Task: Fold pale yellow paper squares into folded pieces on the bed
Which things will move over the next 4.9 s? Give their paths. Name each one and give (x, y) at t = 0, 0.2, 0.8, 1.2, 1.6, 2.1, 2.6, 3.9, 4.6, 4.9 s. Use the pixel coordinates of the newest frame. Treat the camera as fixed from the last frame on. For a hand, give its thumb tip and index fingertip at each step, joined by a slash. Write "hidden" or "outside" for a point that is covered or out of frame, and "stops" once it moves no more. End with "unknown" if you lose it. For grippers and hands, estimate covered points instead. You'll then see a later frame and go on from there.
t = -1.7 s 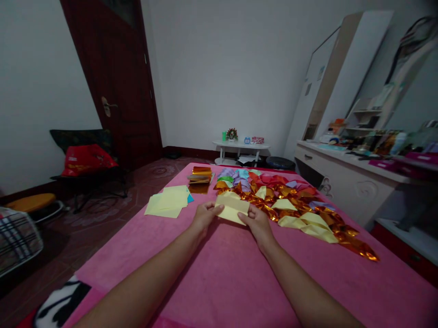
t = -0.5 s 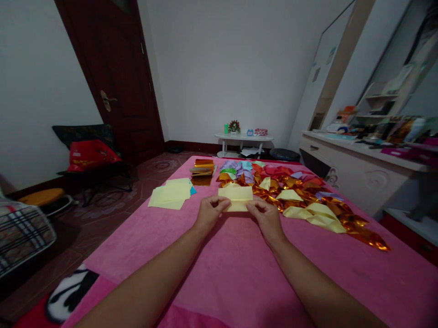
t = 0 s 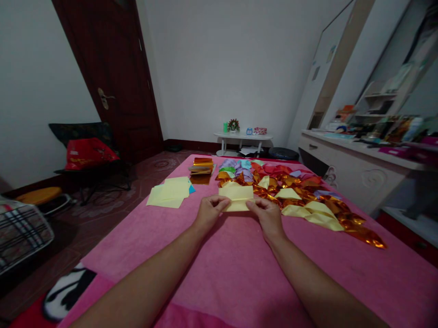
pale yellow folded paper sheet: (236, 199) (235, 198) (237, 198) (239, 199) (235, 202) (232, 209) (233, 209) (230, 209) stops
left hand: (230, 201)/(230, 202) (229, 201)/(230, 202) (231, 201)/(230, 202) (230, 202)/(228, 203) (223, 202)/(221, 201) (221, 208)/(224, 205) (230, 221)/(233, 218) unknown
right hand: (248, 201)/(246, 201) (250, 200)/(246, 199) (252, 199)/(253, 200) (253, 199)/(257, 201) (248, 204)/(253, 202) (246, 212)/(244, 206) (243, 219)/(234, 215) (245, 223)/(238, 222) (241, 225)/(237, 225) (240, 223)/(237, 223)

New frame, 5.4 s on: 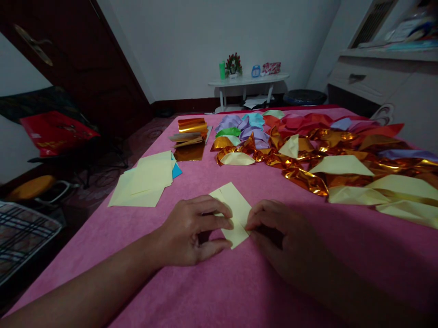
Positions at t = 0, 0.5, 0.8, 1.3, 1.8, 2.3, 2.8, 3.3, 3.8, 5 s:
pale yellow folded paper sheet: (233, 213) (232, 211) (234, 209) (235, 208) (235, 211) (234, 211) (234, 210) (233, 212) (232, 207) (234, 204)
left hand: (230, 247)/(238, 229) (229, 240)/(238, 230) (228, 234)/(238, 230) (234, 230)/(234, 232) (231, 225)/(233, 233) (233, 242)/(235, 231) (233, 233)/(234, 230) (215, 232)/(235, 228) (226, 229)/(236, 227) (228, 212)/(227, 219)
right hand: (257, 231)/(252, 236) (257, 229)/(250, 232) (264, 235)/(252, 241) (257, 237)/(254, 242) (254, 231)/(252, 239) (252, 237)/(252, 237) (249, 232)/(247, 237) (249, 237)/(245, 233) (258, 225)/(246, 219) (249, 219)/(250, 226)

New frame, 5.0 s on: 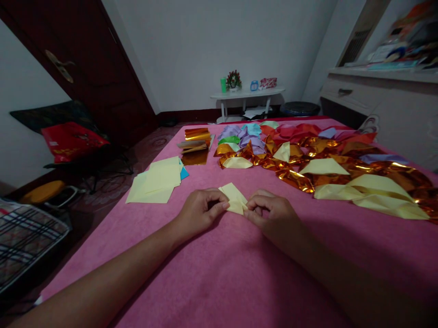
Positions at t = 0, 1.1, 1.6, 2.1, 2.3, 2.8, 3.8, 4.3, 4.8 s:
left hand: (229, 205)/(229, 211) (231, 217)/(234, 220) (232, 217)/(226, 220) (232, 216)/(236, 217) (232, 216)/(237, 218) (233, 229)/(235, 224) (238, 236)/(245, 227) (233, 238)/(248, 226) (231, 234)/(247, 222)
right hand: (247, 211)/(248, 217) (257, 228)/(251, 235) (256, 230)/(250, 235) (254, 227)/(246, 227) (250, 226)/(239, 225) (260, 227)/(249, 226) (257, 218)/(244, 221) (252, 221)/(245, 224) (250, 211)/(253, 215)

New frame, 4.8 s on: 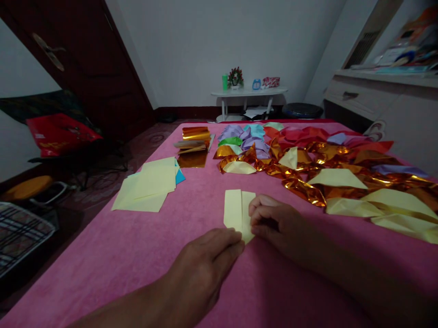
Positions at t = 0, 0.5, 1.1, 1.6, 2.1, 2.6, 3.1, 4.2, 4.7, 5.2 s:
pale yellow folded paper sheet: (239, 214) (238, 213) (238, 212) (239, 214) (239, 218) (264, 219) (281, 265) (241, 299) (250, 287) (254, 284)
left hand: (232, 257)/(252, 244) (229, 258)/(252, 244) (229, 260)/(255, 240) (236, 263)/(254, 250) (252, 260)/(247, 255) (249, 244)/(239, 225) (257, 238)/(247, 244) (260, 248)/(274, 277) (265, 258)/(276, 266) (232, 316)/(250, 289)
right hand: (254, 227)/(257, 233) (251, 225)/(254, 232) (251, 226)/(254, 232) (248, 220)/(252, 221) (224, 201)/(226, 190) (259, 197)/(265, 199) (294, 244)/(290, 224) (291, 309)/(271, 308) (279, 313)/(267, 307) (281, 311)/(260, 290)

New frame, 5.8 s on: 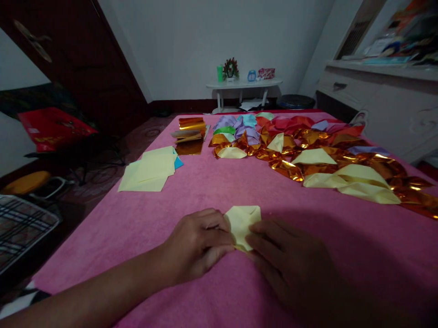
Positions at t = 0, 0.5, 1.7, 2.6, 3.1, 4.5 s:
pale yellow folded paper sheet: (241, 227) (240, 225) (239, 225) (239, 227) (233, 227) (237, 216)
left hand: (233, 248)/(239, 248) (231, 241)/(228, 247) (233, 239)/(222, 245) (225, 237)/(236, 238) (211, 229)/(229, 232) (236, 239)/(239, 232)
right hand: (256, 249)/(251, 254) (254, 246)/(249, 246) (250, 240)/(247, 246) (248, 248)/(241, 243) (249, 243)/(244, 251) (260, 221)/(246, 226)

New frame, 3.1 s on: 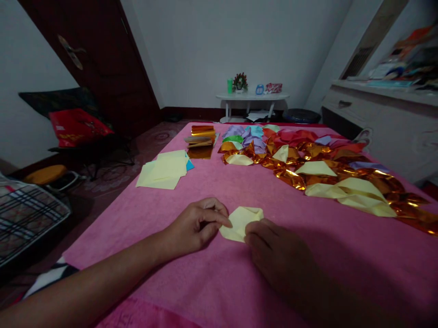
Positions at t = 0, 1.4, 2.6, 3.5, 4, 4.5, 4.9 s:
pale yellow folded paper sheet: (240, 224) (244, 215) (245, 210) (244, 210) stops
left hand: (220, 224)/(236, 228) (242, 235)/(245, 230) (245, 227)/(251, 230) (244, 229)/(247, 228) (230, 212)/(237, 213) (226, 234)/(248, 228) (230, 237)/(247, 233)
right hand: (254, 239)/(248, 247) (264, 222)/(252, 224) (263, 235)/(251, 223) (258, 226)/(256, 225) (261, 220)/(253, 220) (258, 224)/(250, 230) (251, 218)/(247, 218)

